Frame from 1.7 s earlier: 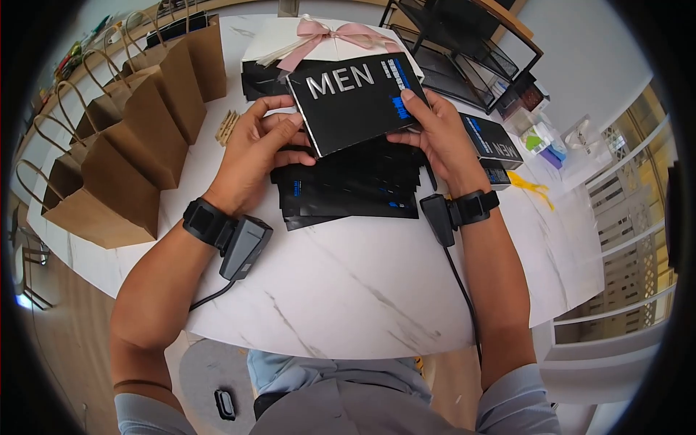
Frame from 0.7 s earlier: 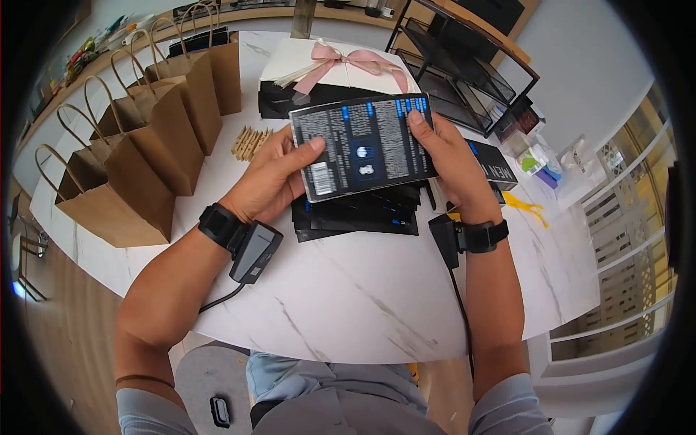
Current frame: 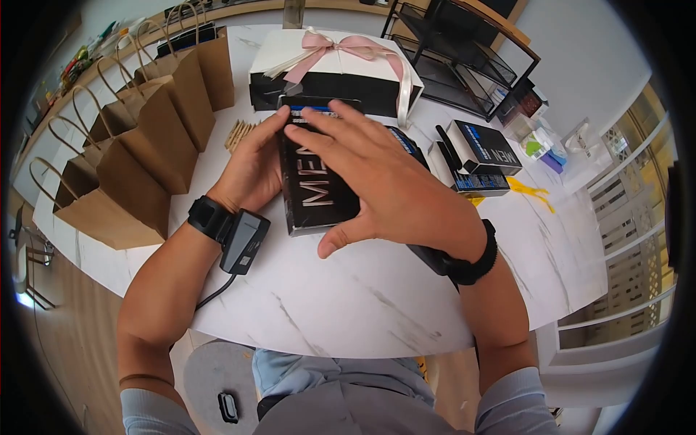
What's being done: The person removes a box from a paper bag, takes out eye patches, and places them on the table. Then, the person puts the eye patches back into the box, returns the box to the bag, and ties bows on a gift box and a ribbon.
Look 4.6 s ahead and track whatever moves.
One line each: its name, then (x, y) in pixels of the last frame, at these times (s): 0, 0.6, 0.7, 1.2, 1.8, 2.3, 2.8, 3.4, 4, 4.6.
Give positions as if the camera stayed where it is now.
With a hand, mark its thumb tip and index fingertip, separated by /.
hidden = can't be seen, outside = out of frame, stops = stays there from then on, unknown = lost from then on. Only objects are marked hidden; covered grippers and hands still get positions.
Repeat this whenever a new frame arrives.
black MEN eye patch box: (319, 174) (350, 131) (367, 115) (369, 123) (366, 126) (363, 136) (367, 127) (371, 108) (361, 93) (362, 84)
left hand: (279, 105)/(313, 115) (271, 96)/(320, 108) (287, 103)/(324, 113) (322, 146)/(320, 113) (326, 148)/(320, 111) (326, 151)/(324, 109) (324, 140)/(325, 109) (310, 139)/(316, 96) (308, 135)/(310, 111) (304, 120)/(329, 118)
right hand: (317, 247)/(303, 137) (379, 81)/(391, 85) (401, 76)/(409, 77) (405, 84)/(414, 82) (406, 85)/(409, 87) (402, 104)/(389, 113) (417, 91)/(404, 96) (420, 118)/(407, 72) (417, 111)/(413, 74) (384, 95)/(392, 54)

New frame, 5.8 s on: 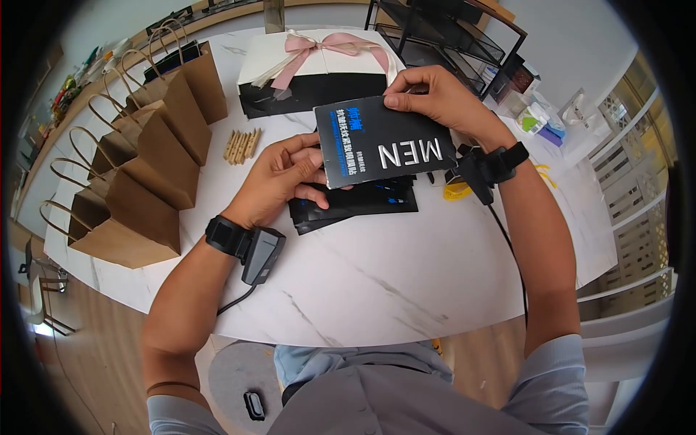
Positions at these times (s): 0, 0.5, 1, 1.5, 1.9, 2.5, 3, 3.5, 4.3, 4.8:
black MEN eye patch box: (383, 139) (389, 137) (362, 125) (368, 126) (361, 117) (375, 96) (460, 87) (491, 111) hidden hidden
bunch of black eye patch sachets: hidden hidden hidden hidden hidden (302, 147) (340, 133) (350, 157) (343, 177) (343, 177)
left hand: (321, 154)/(331, 141) (326, 160)/(330, 148) (306, 161)/(314, 141) (310, 145)/(309, 125) (305, 164)/(306, 128) (272, 117)/(295, 113) (300, 147)/(284, 109) (306, 148)/(295, 116) (283, 127)/(294, 134) (270, 127)/(281, 129)
right hand: (385, 103)/(389, 102) (376, 96)/(383, 97) (356, 75)/(362, 73) (359, 78)/(368, 88) (358, 74)/(360, 66) (391, 41)/(387, 27) (483, 48)/(475, 46) (516, 82)/(509, 88) (297, 62)/(287, 58) (174, 12)/(167, 4)

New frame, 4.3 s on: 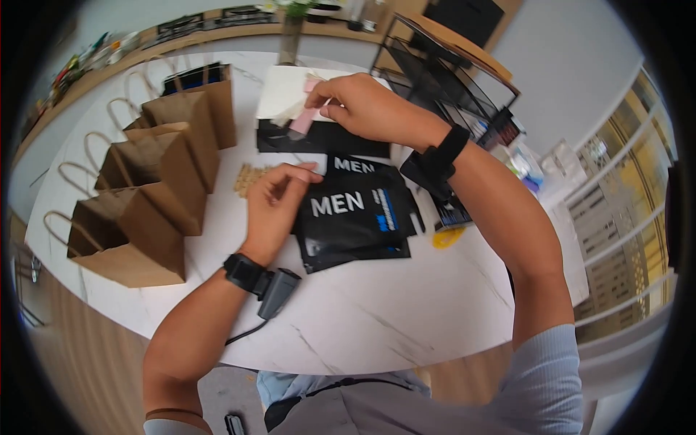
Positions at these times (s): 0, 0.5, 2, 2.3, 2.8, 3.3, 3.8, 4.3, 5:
black MEN eye patch box: (194, 79) (194, 79) (354, 199) (332, 160) (357, 141) (399, 124) (482, 143) (490, 166) (417, 155)
bunch of black eye patch sachets: hidden hidden hidden hidden hidden (318, 177) (343, 197) (345, 198) (305, 223)
black MEN eye patch sachet: hidden hidden hidden hidden hidden hidden (411, 157) (404, 169) (404, 169)
left hand: (306, 174)/(314, 182) (289, 169)/(298, 172) (321, 180)/(313, 158) (292, 157)/(294, 150) (274, 157)/(283, 152) (301, 168)/(296, 150) (307, 185)/(292, 150) (304, 187)/(308, 166) (298, 164)/(312, 175)
right hand: (324, 111)/(314, 105) (211, 26)/(206, 15) (312, 161)/(317, 147) (366, 136)/(359, 123) (396, 112)/(395, 81) (438, 93)/(439, 65) (514, 132)/(509, 125) (519, 162)/(511, 160) (458, 136)/(452, 117)

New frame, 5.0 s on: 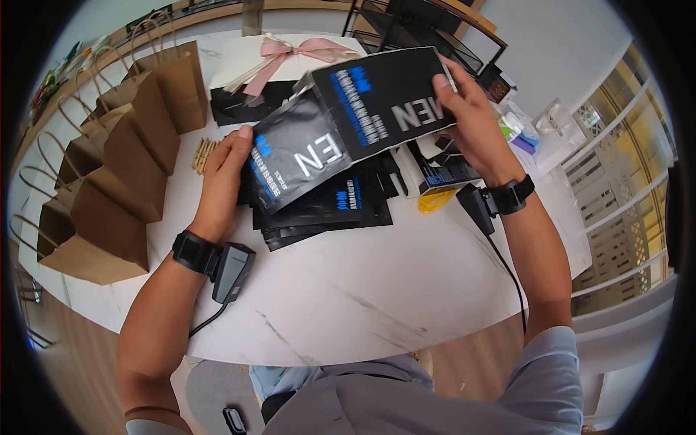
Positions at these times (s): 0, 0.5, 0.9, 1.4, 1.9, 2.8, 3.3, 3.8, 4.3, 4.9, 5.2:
black MEN eye patch box: (383, 100) (442, 78) (462, 114) (469, 125) (469, 125) (444, 118) (495, 146) (331, 192) (307, 158) (274, 124) (278, 131)
bunch of black eye patch sachets: (248, 190) (240, 169) (234, 153) (263, 167) (293, 182) stops
black MEN eye patch sachet: (379, 127) (379, 127) (379, 127) (364, 130) (375, 191) (406, 219) (406, 219) (406, 219) (406, 219) (389, 207) (427, 172)
black MEN eye patch sachet: (296, 150) (295, 162) (298, 156) (293, 162) (297, 160) (278, 164) stops
left hand: (246, 127)/(267, 140) (263, 154)/(257, 148) (259, 147)/(254, 129) (264, 141)/(266, 135) (266, 143)/(268, 142) (230, 120)/(243, 130) (239, 123)/(253, 131) (216, 113)/(250, 104) (244, 125)/(264, 126) (205, 117)/(224, 111) (217, 119)/(235, 116)
right hand: (433, 77)/(426, 61) (495, 62)/(480, 55) (492, 100)/(491, 92) (360, 146)/(359, 117) (378, 216)/(365, 179) (443, 118)/(452, 91) (511, 155)/(498, 131) (410, 158)/(370, 141) (380, 112)/(369, 99) (391, 214)/(396, 163) (443, 163)/(442, 152)

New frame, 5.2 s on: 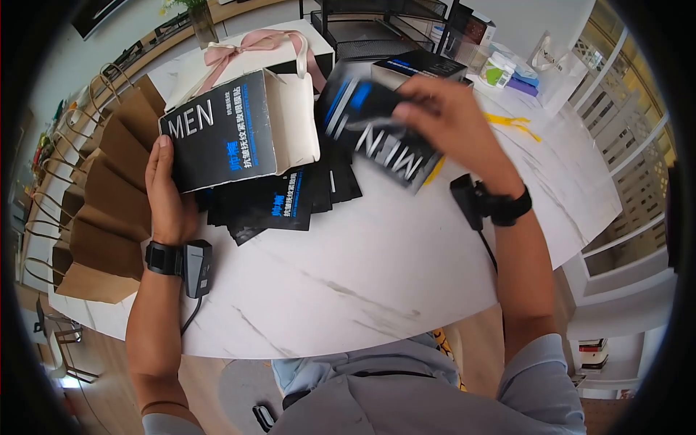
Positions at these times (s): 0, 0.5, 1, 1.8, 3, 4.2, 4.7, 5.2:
black MEN eye patch box: (221, 130) (227, 133) (240, 147) (231, 146) (160, 108) (197, 128) (187, 115) (203, 121)
black MEN eye patch sachet: (378, 128) (362, 125) (352, 156) (325, 150) hidden hidden hidden hidden
black MEN eye patch sachet: (252, 137) (252, 137) (252, 137) (252, 137) (252, 137) hidden (208, 164) (321, 94)
left hand: (164, 138)/(183, 129) (166, 138)/(184, 128) (178, 137)/(196, 131) (163, 137)/(182, 127) (139, 144)/(160, 132) (145, 147)/(171, 134) (141, 150)/(166, 137) (154, 150)/(173, 137)
right hand: (398, 114)/(396, 102) (386, 101)/(383, 87) (363, 136)/(365, 120) (372, 145)/(358, 132) (335, 143)/(337, 142) (210, 97)/(203, 98) (239, 128)/(225, 98) (360, 73)/(351, 49)

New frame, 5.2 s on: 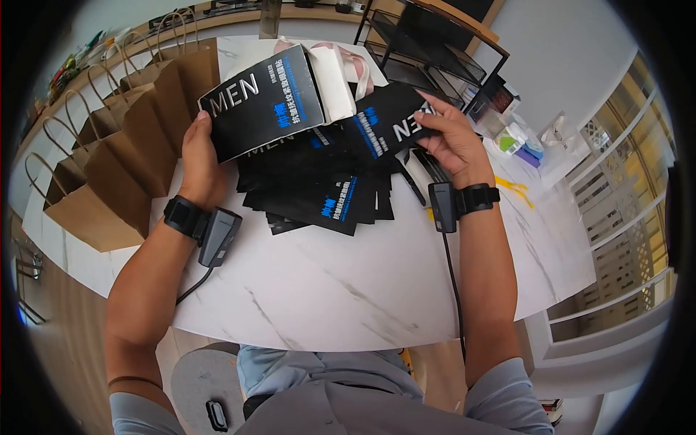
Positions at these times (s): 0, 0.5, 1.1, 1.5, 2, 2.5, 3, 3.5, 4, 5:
black MEN eye patch box: (263, 104) (263, 106) (268, 108) (272, 110) (260, 112) (248, 100) (255, 102) (258, 104) (264, 109) (276, 122)
black MEN eye patch sachet: (389, 122) (389, 67) (365, 83) (349, 91) hidden hidden hidden hidden hidden hidden
black MEN eye patch sachet: (288, 152) (288, 152) (288, 152) (288, 152) (288, 152) (313, 152) (346, 143) (391, 79) (399, 81) (357, 125)
left hand: (204, 112)/(225, 108) (207, 115)/(227, 109) (210, 114)/(229, 111) (212, 110)/(232, 106) (205, 113)/(224, 109) (198, 115)/(215, 107) (203, 113)/(222, 108) (205, 113)/(223, 107) (206, 111)/(225, 107) (218, 108)/(234, 107)
right hand: (415, 114)/(410, 91) (424, 74)/(429, 65) (395, 85)/(394, 67) (387, 85)/(384, 70) (360, 117)/(361, 109) (341, 161)/(357, 155) (359, 155)/(366, 118) (429, 84)/(432, 55) (430, 89)/(428, 60) (384, 111)/(378, 96)

